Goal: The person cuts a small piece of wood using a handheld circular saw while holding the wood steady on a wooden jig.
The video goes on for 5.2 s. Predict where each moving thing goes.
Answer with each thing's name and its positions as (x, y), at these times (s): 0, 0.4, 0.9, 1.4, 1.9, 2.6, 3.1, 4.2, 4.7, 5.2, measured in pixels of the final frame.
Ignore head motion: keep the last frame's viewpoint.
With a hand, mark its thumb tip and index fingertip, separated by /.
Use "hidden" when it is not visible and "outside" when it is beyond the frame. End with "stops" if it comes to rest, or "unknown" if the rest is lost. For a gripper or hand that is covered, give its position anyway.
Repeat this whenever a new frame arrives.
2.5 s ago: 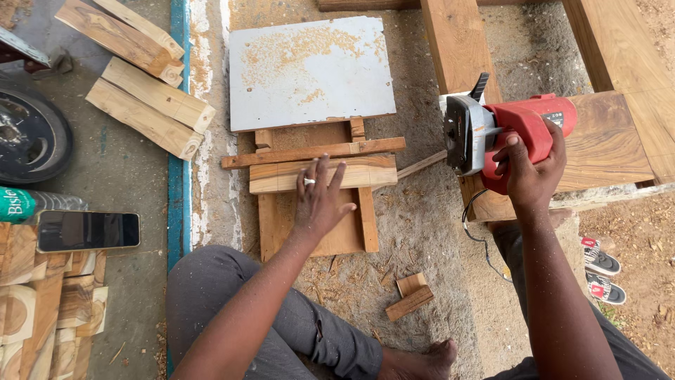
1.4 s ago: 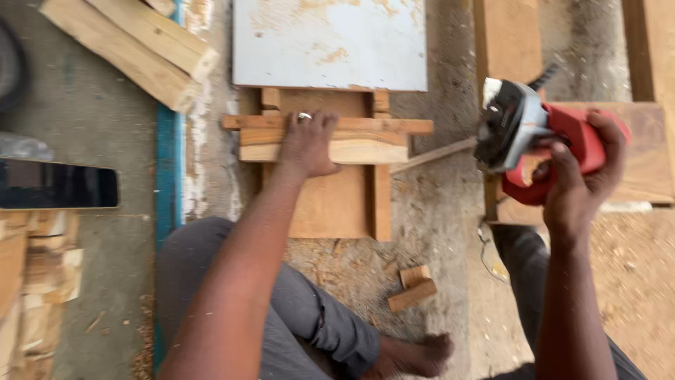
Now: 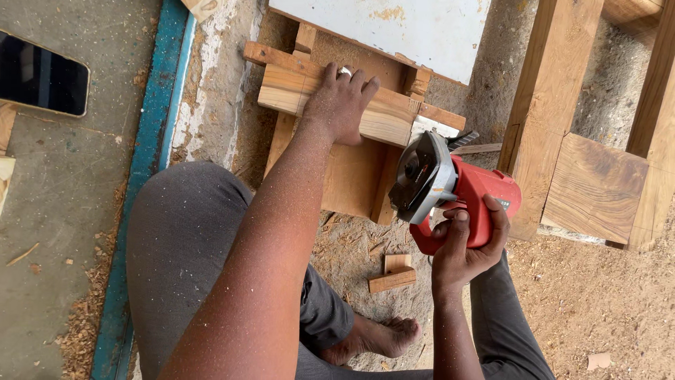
red handheld circular saw: (451, 192) (450, 183) (450, 170) (454, 155) (470, 101) (568, 219) (492, 215) (447, 172) (447, 158) (451, 138)
brown-streaked wood block: (348, 107) (346, 106) (345, 107) (345, 107) (344, 108) (342, 131) (345, 120) (339, 112) stops
left hand: (354, 137)/(372, 77) (352, 135)/(371, 76) (353, 135)/(371, 77) (354, 134)/(371, 77) (358, 136)/(369, 76) (363, 139)/(375, 106) (375, 109)/(366, 75) (372, 100)/(355, 80) stops
right hand: (463, 213)/(487, 198) (465, 201)/(487, 186) (468, 192)/(489, 177) (473, 177)/(497, 161) (495, 120)/(517, 99) (598, 249)/(637, 234) (514, 234)/(540, 214) (468, 199)/(490, 184) (470, 187)/(493, 172) (479, 162)/(500, 147)

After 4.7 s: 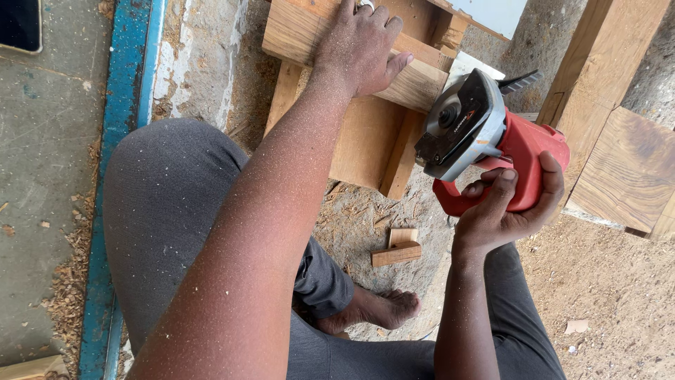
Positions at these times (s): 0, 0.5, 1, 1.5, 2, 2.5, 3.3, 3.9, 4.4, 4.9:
red handheld circular saw: (489, 137) (499, 113) (557, 77) (623, 163) outside (672, 199) (665, 204) (515, 186) (473, 164) (477, 151)
brown-streaked wood block: (364, 61) (365, 63) (365, 63) (366, 62) (362, 139) (379, 83) (386, 73) (368, 59) (359, 60) (361, 58)
left hand: (406, 52)/(387, 23) (408, 51)/(387, 22) (403, 59)/(388, 20) (395, 73)/(403, 15) (387, 124)/(361, 122) (375, 88)/(360, 89) (386, 80)/(363, 79) (407, 36)/(384, 25) (398, 36)/(377, 27) (398, 34)/(379, 22)
right hand: (511, 174)/(542, 160) (527, 146)/(557, 131) (596, 105)/(643, 76) (652, 187)/outside outside (672, 205)/outside (659, 213)/outside (539, 209)/(572, 185) (486, 194)/(516, 178) (491, 182)/(519, 170)

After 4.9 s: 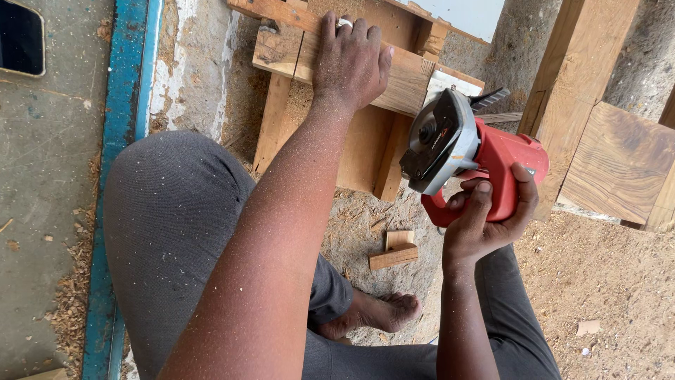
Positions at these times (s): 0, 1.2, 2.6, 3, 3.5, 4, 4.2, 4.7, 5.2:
red handheld circular saw: (470, 154) (471, 138) (624, 178) (643, 180) (653, 188) (608, 203) (530, 197) (467, 171) (467, 156)
brown-streaked wood block: (353, 72) (352, 70) (368, 87) (371, 102) (385, 79) (371, 85) (367, 81) (350, 78) (349, 74)
left hand: (387, 47)/(369, 37) (387, 46)/(366, 34) (403, 112)/(393, 58) (368, 123)/(380, 87) (375, 69)/(382, 21) (393, 62)/(379, 48) (387, 56)/(375, 43) (376, 55)/(363, 36) (377, 55)/(363, 36)
right hand: (486, 183)/(512, 171) (491, 169)/(516, 154) (646, 202)/outside (648, 199)/outside (653, 204)/outside (625, 224)/(661, 207) (550, 220)/(582, 199) (480, 199)/(508, 182) (482, 183)/(507, 171)

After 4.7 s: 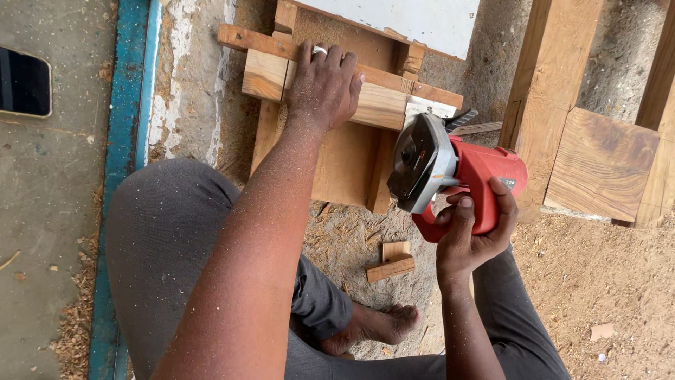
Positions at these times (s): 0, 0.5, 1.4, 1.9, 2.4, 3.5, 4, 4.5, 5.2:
red handheld circular saw: (454, 174) (452, 160) (458, 113) (537, 112) (599, 153) hidden hidden (603, 169) (655, 176)
brown-streaked wood block: (337, 97) (336, 93) (334, 90) (336, 90) (348, 88) hidden hidden hidden hidden
left hand: (359, 74)/(346, 58) (360, 73)/(346, 58) (356, 70)/(344, 53) (353, 73)/(342, 56) (374, 75)/(371, 24) unknown
right hand: (469, 199)/(493, 181) (469, 185)/(491, 171) (480, 139)/(506, 119) (576, 134)/(609, 107) (616, 168)/(648, 155) unknown

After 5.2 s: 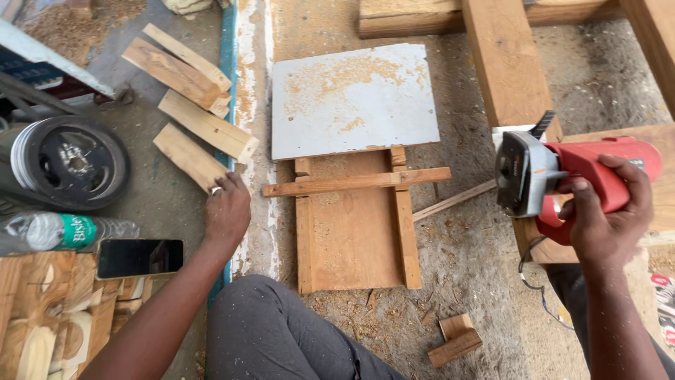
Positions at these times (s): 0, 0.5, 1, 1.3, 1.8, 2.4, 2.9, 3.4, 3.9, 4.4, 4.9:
red handheld circular saw: (567, 179) (571, 171) (563, 171) (559, 168) (460, 218) (411, 231) (407, 223) (405, 214) (404, 207) (400, 196) (392, 166)
pale wood block: (196, 163) (351, 231) (351, 210) (349, 207) (341, 210) stops
left hand: (237, 197)/(228, 172) (418, 224)/(400, 189) (359, 230)/(348, 187) (362, 227)/(350, 175) (355, 231)/(345, 180) (357, 230)/(346, 182) (356, 228)/(345, 180) stops
right hand: (582, 180)/(598, 168) (579, 174)/(597, 159) (569, 174)/(587, 157) (570, 178)/(587, 158) (484, 222)/(493, 194) (426, 244)/(437, 224) (425, 236)/(434, 219) (424, 228)/(432, 210) (424, 219)/(433, 202) (423, 206)/(430, 189) (407, 162)/(414, 141)

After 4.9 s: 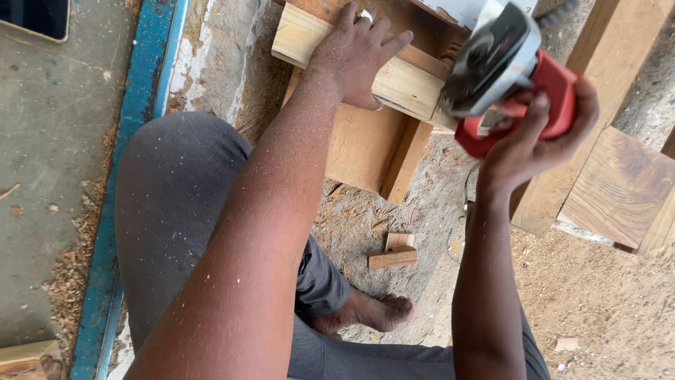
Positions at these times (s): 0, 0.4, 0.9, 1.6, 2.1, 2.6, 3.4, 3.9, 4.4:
red handheld circular saw: (512, 78) (588, 142) (646, 199) (620, 211) (589, 209) (477, 194) (462, 173) (470, 158) (475, 140)
pale wood block: (367, 70) (366, 75) (372, 76) (375, 92) (373, 82) (362, 78) (353, 74) stops
left hand: (371, 104)/(404, 28) (369, 112)/(407, 36) (365, 90)/(392, 63) (409, 101)/(416, 44) (408, 88)/(415, 42) (399, 84)/(402, 40) stops
right hand: (542, 92)/(580, 69) (626, 167)/(661, 149) (652, 215)/outside (626, 227)/(668, 216) (613, 231)/(654, 211) (488, 223)/(518, 204) (477, 204)/(505, 187) (484, 189)/(513, 174) (491, 174)/(520, 159)

